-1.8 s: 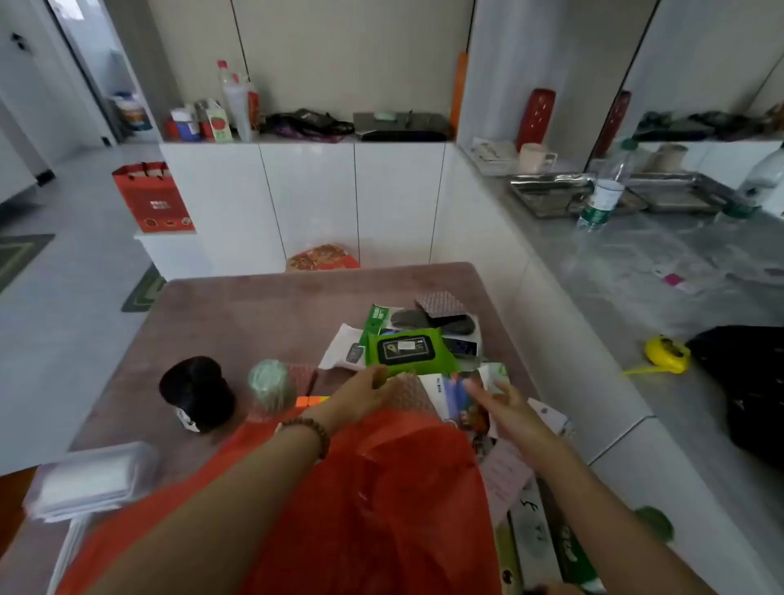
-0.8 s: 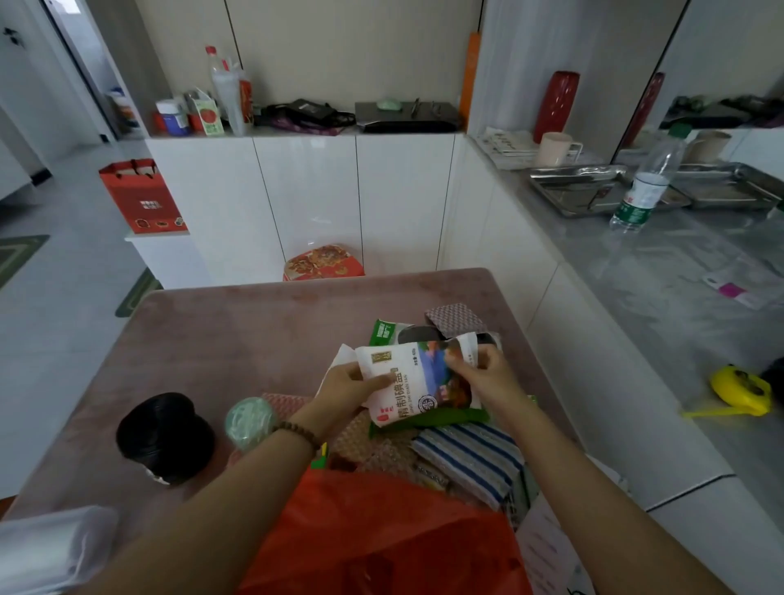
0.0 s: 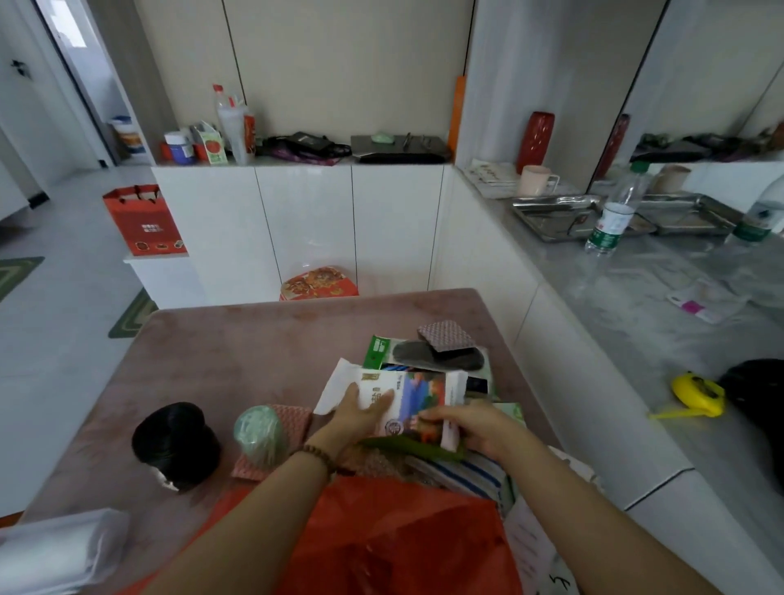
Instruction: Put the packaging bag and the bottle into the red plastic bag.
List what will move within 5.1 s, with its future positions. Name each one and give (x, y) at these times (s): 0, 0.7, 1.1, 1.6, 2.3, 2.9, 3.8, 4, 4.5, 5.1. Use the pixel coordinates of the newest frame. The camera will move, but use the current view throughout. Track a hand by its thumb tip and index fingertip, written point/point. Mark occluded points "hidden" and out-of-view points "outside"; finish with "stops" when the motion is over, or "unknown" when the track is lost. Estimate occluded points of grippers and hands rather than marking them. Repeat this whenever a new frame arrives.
white printed salt packet: (410, 405) (402, 358) outside outside outside stops
white bottle with green cap: outside outside outside outside outside outside (473, 516) (463, 523) (375, 592) outside
long pink card package: (533, 534) (533, 534) (533, 534) (533, 534) (533, 534) (533, 534) (534, 519) (537, 522) (614, 571) outside
left hand: (392, 391)/(371, 387) (388, 367)/(395, 372) outside outside outside/(515, 563) outside/(650, 570) (547, 592)/(510, 529) outside/(489, 529) outside outside
right hand: (415, 419)/(422, 415) (419, 369)/(425, 350) outside outside outside (737, 586)/(769, 571) (538, 554)/(533, 551) (535, 566)/(530, 561) (642, 560)/(642, 584) outside

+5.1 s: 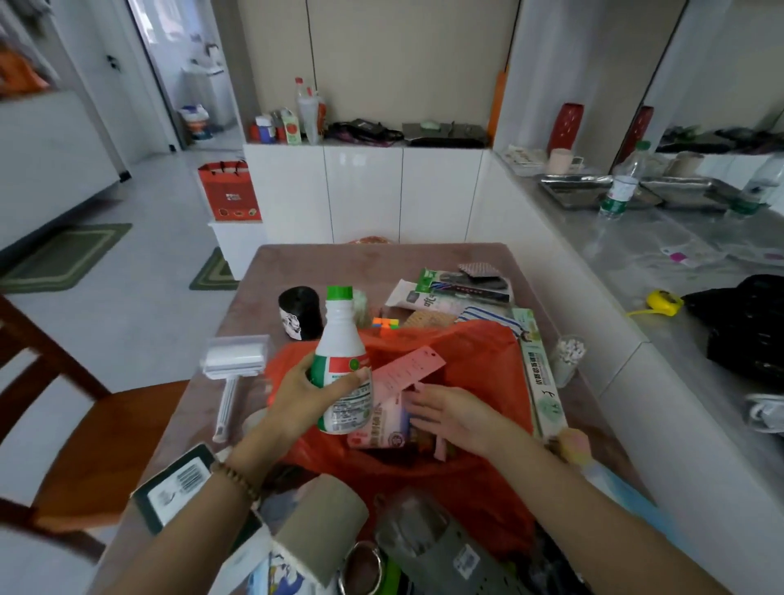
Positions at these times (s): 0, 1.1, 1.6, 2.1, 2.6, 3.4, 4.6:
red plastic bag: (416, 423) (415, 419) (405, 417) (391, 431) (391, 431) (391, 431) (407, 424)
white bottle with green cap: (341, 366) (380, 361) stops
long pink card package: (404, 372) (385, 383) stops
pale green bag roll: (359, 304) (359, 304) (359, 304) (353, 301) (355, 306) (371, 282) (431, 391)
small puzzle cube: (386, 325) (386, 325) (386, 325) (386, 325) (381, 327) (436, 312) (431, 352)
left hand: (363, 375)/(351, 363) (302, 345)/(300, 368) (317, 312)/(278, 299) (362, 297)/(345, 286) (365, 314)/(348, 295) (386, 284)/(367, 269) (445, 402)/(420, 376)
right hand: (417, 389)/(408, 391) (362, 389)/(357, 388) (392, 303)/(378, 304) (381, 298)/(384, 306) (376, 320)/(380, 320) (419, 317)/(404, 317) (499, 399)/(499, 405)

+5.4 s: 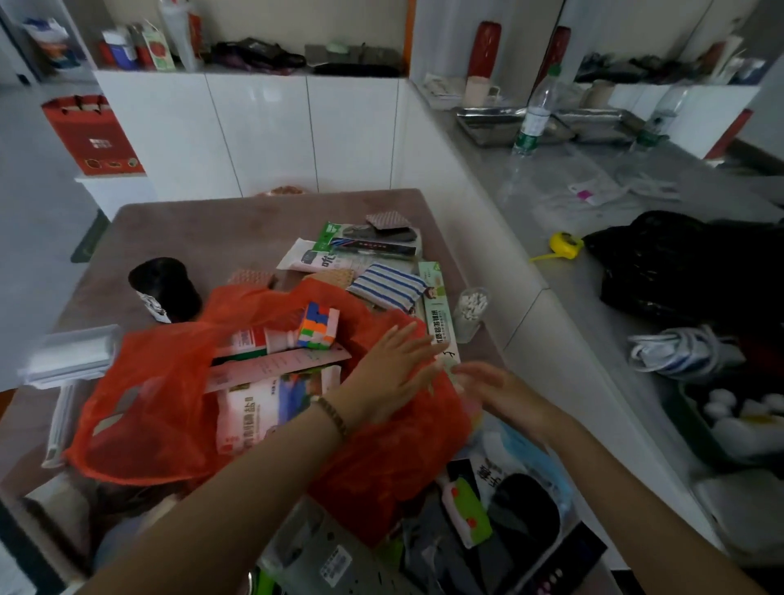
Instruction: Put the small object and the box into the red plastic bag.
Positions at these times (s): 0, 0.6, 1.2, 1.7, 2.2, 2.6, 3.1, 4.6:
red plastic bag: (276, 399) (284, 385) (284, 385) (284, 385) (284, 385) (284, 385) (284, 385) (277, 409)
small pink jar with yellow lid: (472, 385) (478, 362) (424, 300) (405, 291) (288, 361) (332, 353) (352, 372) (352, 372)
clear cotton swab jar: (469, 313) (469, 313) (467, 311) (477, 283) (363, 378) (376, 382) stops
long white and green box: (437, 319) (437, 319) (437, 319) (437, 319) (437, 319) (437, 319) (434, 295) (325, 405)
left hand: (439, 362)/(448, 339) (489, 386)/(489, 338) (436, 300)/(428, 277) (416, 290)/(408, 264) (296, 359)/(292, 332) (336, 354)/(326, 325) (384, 276)/(379, 271) (161, 310)/(168, 338)
right hand: (450, 376)/(445, 371) (475, 367)/(478, 338) (461, 288)/(467, 305) (482, 262)/(475, 266) (339, 357)/(372, 364) (379, 319)/(378, 327) (430, 292)/(440, 306) (339, 336)/(323, 361)

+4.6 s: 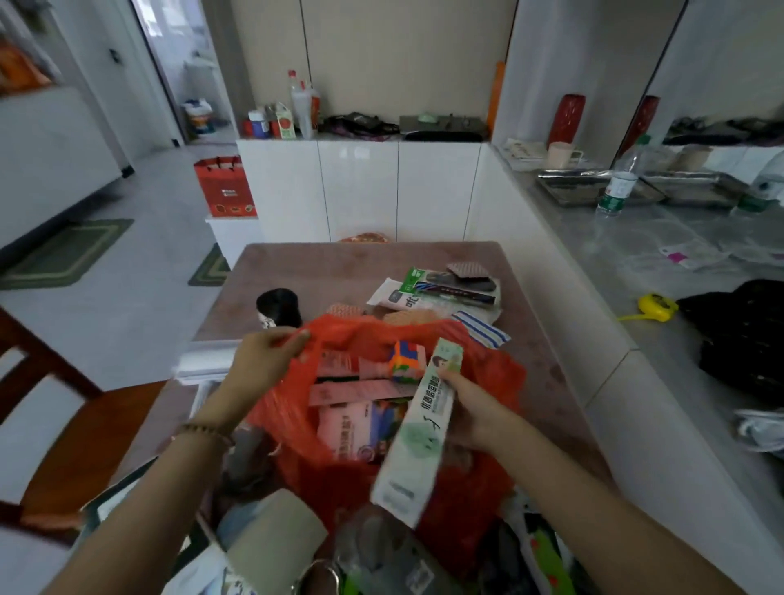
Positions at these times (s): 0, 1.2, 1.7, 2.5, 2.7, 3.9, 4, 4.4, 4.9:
red plastic bag: (386, 423) (335, 455) (335, 455) (380, 434) (385, 443) (385, 443) (378, 435) (358, 425) (349, 435)
long white and green box: (419, 429) (386, 394) stops
dark green box with white label: (129, 521) (195, 514) (167, 493) (342, 424) (355, 406) (371, 518) stops
grey perforated holder with clear lid: (392, 558) (392, 558) (392, 558) (392, 558) (392, 558) (467, 446) (444, 439) (354, 344) (363, 356)
left hand: (307, 329)/(309, 352) (157, 563)/(114, 472) (94, 487)/(75, 473) (257, 373)/(260, 369) (270, 413)/(239, 379) (291, 384)/(249, 345) (280, 360)/(268, 369) (270, 302)/(282, 309) (276, 379)/(241, 343)
right hand: (433, 370)/(419, 390) (183, 564)/(234, 491) (97, 552)/(126, 489) (347, 414)/(350, 395) (362, 403)/(373, 371) (450, 400)/(426, 441) (419, 385)/(407, 413) (352, 339)/(359, 351) (373, 407)/(362, 412)

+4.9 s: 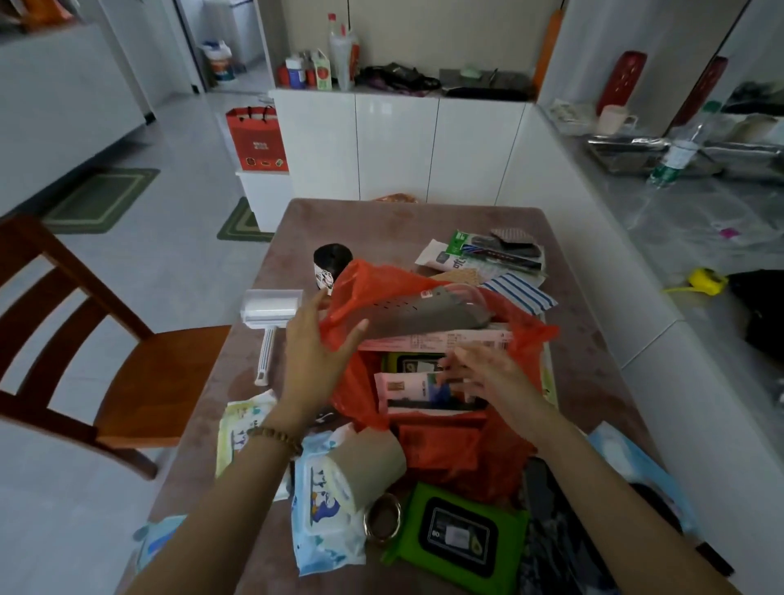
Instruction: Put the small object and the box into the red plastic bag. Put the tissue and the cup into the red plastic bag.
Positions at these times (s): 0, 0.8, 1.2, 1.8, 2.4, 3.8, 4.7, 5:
red plastic bag: (435, 374) (429, 389) (429, 389) (429, 389) (433, 393) (380, 435) (427, 385) (429, 385)
cream mug with gold ring handle: (366, 465) (359, 471) (347, 459) (389, 359) (378, 359) (353, 366) stops
green wipes pack with black lid: (458, 540) (458, 535) (482, 502) (449, 334) (437, 348) stops
light blue faceted cup: (159, 540) (159, 540) (159, 540) (159, 540) (159, 540) (186, 488) (453, 381) (474, 377)
left hand: (369, 321)/(331, 289) (373, 503)/(332, 462) (356, 478)/(334, 445) (404, 369)/(366, 346) (309, 341)/(320, 354) (148, 464)/(164, 444) (334, 358)/(341, 380) (304, 370)/(309, 384)
right hand: (455, 352)/(441, 356) (434, 594)/(452, 517) (451, 552)/(460, 494) (459, 326)/(425, 354) (412, 326)/(404, 339) (215, 497)/(226, 446) (423, 358)/(432, 342) (380, 375)/(380, 360)

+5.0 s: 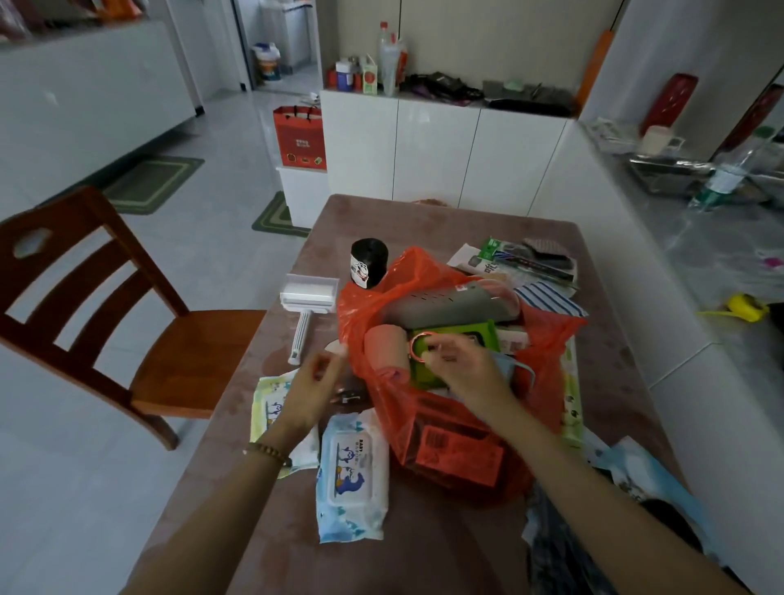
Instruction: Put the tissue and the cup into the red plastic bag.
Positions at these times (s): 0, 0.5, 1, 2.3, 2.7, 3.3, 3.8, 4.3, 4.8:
yellow baby wipes pack: (279, 420) (288, 422) (254, 464) (392, 344) (405, 360) (407, 343) (421, 352) stops
blue baby wipes pack: (353, 475) (356, 470) (341, 473) (450, 348) (444, 320) (437, 348) hidden hidden hidden
brown and beige glazed mug: (345, 374) (345, 374) (345, 374) (345, 374) (345, 374) (345, 374) (345, 374) (323, 352) (298, 360)
left hand: (346, 347)/(347, 363) (302, 421)/(281, 423) (261, 467)/(259, 454) (374, 302)/(364, 295) (358, 284)/(375, 300) (364, 309)/(365, 313) (293, 322)/(301, 333) (287, 342)/(296, 354) (283, 331)/(300, 352)
right hand: (418, 358)/(419, 345) (344, 470)/(377, 447) (304, 476)/(350, 456) (456, 335)/(438, 320) (443, 297)/(449, 301) (417, 332)/(451, 305) (305, 347)/(310, 327) (313, 352)/(342, 330) (273, 365)/(319, 342)

